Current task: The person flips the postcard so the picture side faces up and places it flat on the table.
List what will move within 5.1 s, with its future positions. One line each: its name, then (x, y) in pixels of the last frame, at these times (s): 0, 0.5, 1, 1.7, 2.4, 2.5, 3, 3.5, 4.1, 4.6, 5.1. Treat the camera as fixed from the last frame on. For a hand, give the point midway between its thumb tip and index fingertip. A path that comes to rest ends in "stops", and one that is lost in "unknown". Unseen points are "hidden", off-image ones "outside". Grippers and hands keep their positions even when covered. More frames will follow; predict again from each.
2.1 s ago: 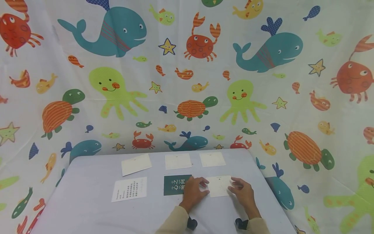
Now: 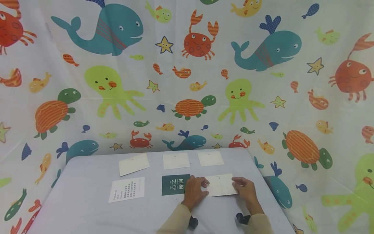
red postcard with a cluster of white calligraphy: (221, 185) (223, 185) (223, 185) (223, 183) (225, 182) (225, 181) (225, 179) stops
left hand: (205, 189) (205, 188) (205, 188) (205, 186) (206, 183) (206, 183) (207, 181) stops

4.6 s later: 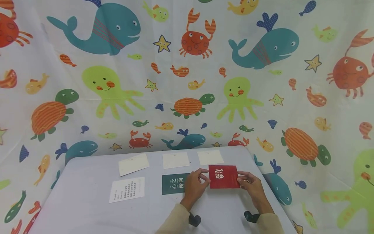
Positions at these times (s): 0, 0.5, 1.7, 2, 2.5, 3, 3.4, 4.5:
red postcard with a cluster of white calligraphy: (223, 177) (222, 177) (220, 181) stops
left hand: (206, 176) (205, 177) (202, 182) (202, 183) (202, 184) (201, 183) (201, 178) (198, 165)
right hand: (235, 176) (234, 177) (232, 183) (232, 184) (231, 184) (231, 182) (227, 174) (221, 162)

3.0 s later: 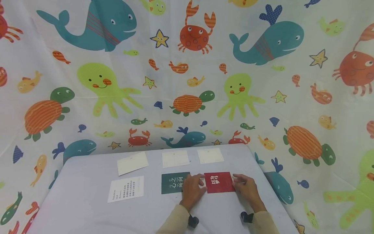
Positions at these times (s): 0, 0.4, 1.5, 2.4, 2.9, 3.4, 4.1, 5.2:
left hand: (201, 183) (201, 177) (198, 164) (197, 160) (197, 159) stops
right hand: (231, 181) (227, 173) (221, 160) (220, 157) (219, 157) (218, 158) (220, 157) (221, 156)

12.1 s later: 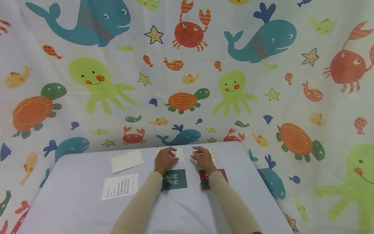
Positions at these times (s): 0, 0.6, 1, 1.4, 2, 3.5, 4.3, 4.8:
left hand: (173, 155) (164, 155) (159, 155) (155, 157) (154, 158) (152, 155) (149, 155) (147, 152)
right hand: (189, 152) (181, 153) (179, 154) (178, 155) (178, 155) (180, 152) (178, 152) (177, 151)

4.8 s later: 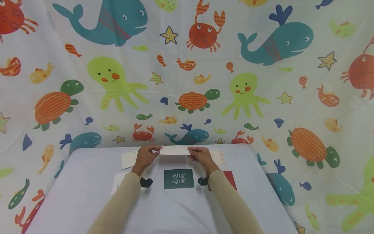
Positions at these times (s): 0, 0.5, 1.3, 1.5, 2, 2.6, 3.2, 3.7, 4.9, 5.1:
left hand: (157, 150) (157, 148) (157, 147) (157, 147) (157, 149) (157, 154) (159, 157) (158, 158) (154, 156) (152, 156)

